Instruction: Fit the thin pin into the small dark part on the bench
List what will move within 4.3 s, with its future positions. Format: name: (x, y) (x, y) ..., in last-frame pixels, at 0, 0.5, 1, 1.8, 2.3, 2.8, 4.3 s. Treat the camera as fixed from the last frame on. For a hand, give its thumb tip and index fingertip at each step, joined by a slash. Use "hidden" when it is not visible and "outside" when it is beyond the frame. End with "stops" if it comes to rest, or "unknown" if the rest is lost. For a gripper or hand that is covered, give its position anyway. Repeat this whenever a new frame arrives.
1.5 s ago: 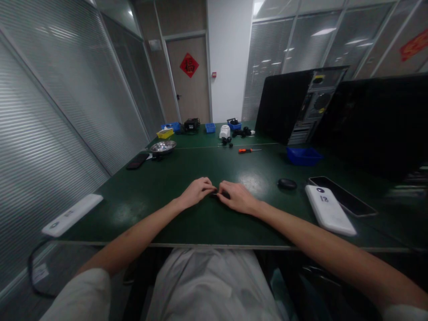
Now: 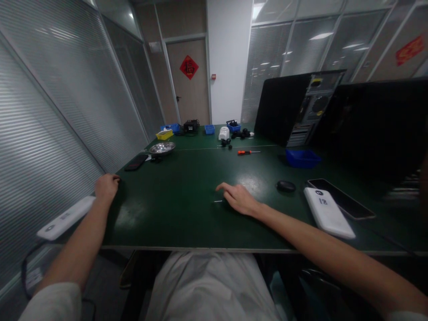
small dark part: hidden hidden hidden (134, 173) (215, 196) stops
left hand: (120, 180)/(120, 178) (121, 180)/(120, 178) (120, 180)/(118, 179) (136, 175)/(138, 172) (214, 199)/(219, 192) (212, 199)/(215, 193) (214, 197)/(217, 195)
right hand: (225, 192)/(218, 190) (225, 191)/(218, 190) (225, 191)/(218, 190) (222, 195)/(219, 194) (222, 197)/(221, 196) stops

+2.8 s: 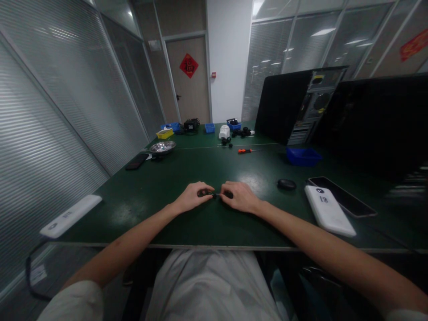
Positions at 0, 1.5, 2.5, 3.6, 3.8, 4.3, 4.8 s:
small dark part: (214, 196) (216, 196) (214, 195) (121, 179) (121, 180) hidden hidden
left hand: (212, 197)/(215, 192) (214, 195)/(217, 194) (212, 197)/(216, 194) (121, 180)/(122, 178) (121, 180)/(121, 178) (121, 180)/(118, 180) (121, 179)/(117, 182)

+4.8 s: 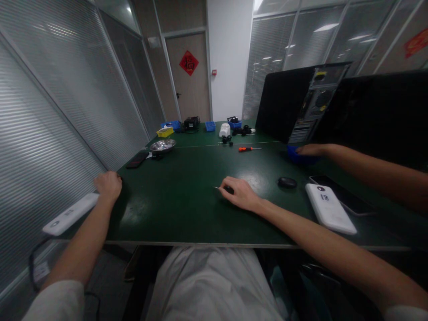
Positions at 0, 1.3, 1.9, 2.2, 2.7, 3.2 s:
left hand: (122, 177)/(118, 180) (206, 184)/(213, 184) (213, 194)/(216, 189) (213, 194)/(216, 192) stops

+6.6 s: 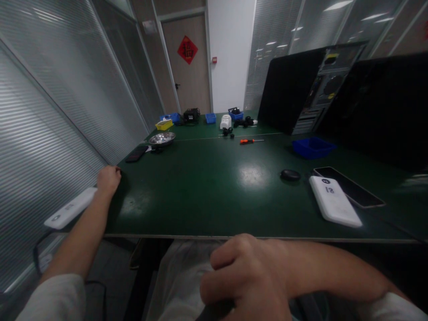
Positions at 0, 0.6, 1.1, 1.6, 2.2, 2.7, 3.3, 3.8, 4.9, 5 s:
small black-handled screwdriver with thin metal tip: hidden (215, 201) (224, 186) (224, 187) (225, 186) (226, 184) (225, 186) stops
small dark part: hidden hidden hidden (122, 172) (195, 176) (212, 184) (213, 186) stops
left hand: (120, 171)/(120, 171) (121, 173)/(120, 174) (118, 174)/(118, 175) (120, 172)/(119, 172) (191, 177)/(192, 176) (210, 186)/(212, 180) (211, 188)/(214, 185) stops
right hand: outside (211, 202)/(194, 188) (220, 189)/(210, 176) (219, 189)/(211, 178) (221, 187)/(222, 186) stops

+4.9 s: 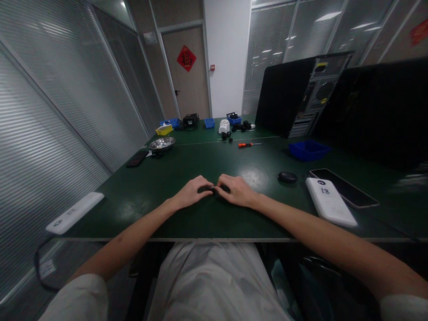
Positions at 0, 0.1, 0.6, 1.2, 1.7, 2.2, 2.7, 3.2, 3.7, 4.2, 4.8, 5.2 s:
small dark part: (213, 190) (211, 190) (178, 176) (126, 176) hidden hidden hidden hidden hidden hidden hidden hidden
small dark part: hidden hidden hidden hidden hidden hidden hidden (121, 178) (122, 177) (123, 177) (122, 177) (194, 177)
left hand: (212, 194)/(215, 188) (211, 192)/(213, 190) (178, 177)/(180, 174) (125, 177)/(124, 175) (120, 177)/(120, 176) unknown

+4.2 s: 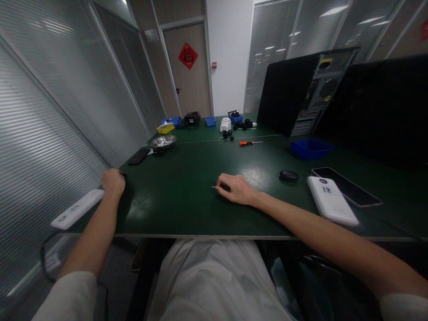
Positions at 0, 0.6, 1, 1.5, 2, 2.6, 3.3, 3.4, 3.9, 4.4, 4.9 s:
small dark part: (124, 175) (124, 174) (195, 175) (214, 186) (213, 187) (215, 189) (215, 187) (213, 185) (210, 184) (211, 186) (132, 172)
left hand: (122, 175)/(121, 175) (124, 175)/(124, 175) (191, 176)/(192, 175) (212, 187)/(213, 184) (212, 187)/(214, 185) (213, 190)/(215, 188) (213, 185)/(215, 187) (212, 183)/(214, 184) (210, 186)/(215, 183) (210, 187)/(213, 185) (136, 173)/(136, 171)

